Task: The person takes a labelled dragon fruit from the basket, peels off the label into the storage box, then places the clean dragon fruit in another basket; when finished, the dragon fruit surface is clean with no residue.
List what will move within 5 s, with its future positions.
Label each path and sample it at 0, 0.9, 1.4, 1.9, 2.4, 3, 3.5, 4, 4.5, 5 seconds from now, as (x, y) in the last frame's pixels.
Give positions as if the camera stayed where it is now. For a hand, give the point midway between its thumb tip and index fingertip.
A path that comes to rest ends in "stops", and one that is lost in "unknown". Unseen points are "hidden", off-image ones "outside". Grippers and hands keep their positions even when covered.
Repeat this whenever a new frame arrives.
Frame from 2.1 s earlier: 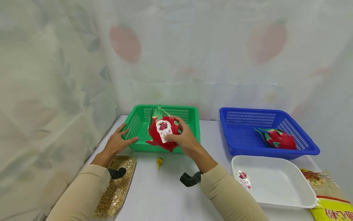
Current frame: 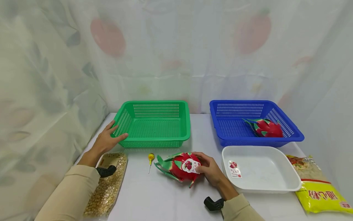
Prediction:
white and red fruit label sticker: (191, 166) (191, 165) (192, 165) (192, 165) (192, 165) (192, 165) (190, 164) (193, 165) (200, 166) (237, 144)
left hand: (116, 129) (124, 125) (149, 147) (172, 164) (181, 166) stops

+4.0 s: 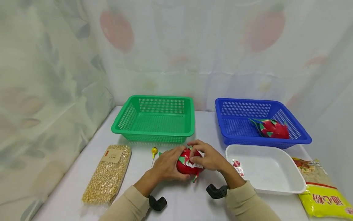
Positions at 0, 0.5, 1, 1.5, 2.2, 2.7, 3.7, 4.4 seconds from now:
white and red fruit label sticker: (195, 161) (202, 162) (240, 143) (254, 157) (256, 167) stops
right hand: (188, 161) (202, 158) (242, 135) (251, 150) (252, 165) (252, 167) (276, 141) (298, 126)

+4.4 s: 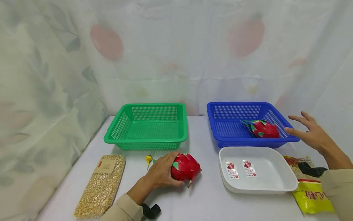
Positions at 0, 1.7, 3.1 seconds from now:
red dragon fruit: (183, 168) (219, 136) hidden
left hand: (178, 168) (214, 133) unknown
right hand: (286, 124) (281, 133) unknown

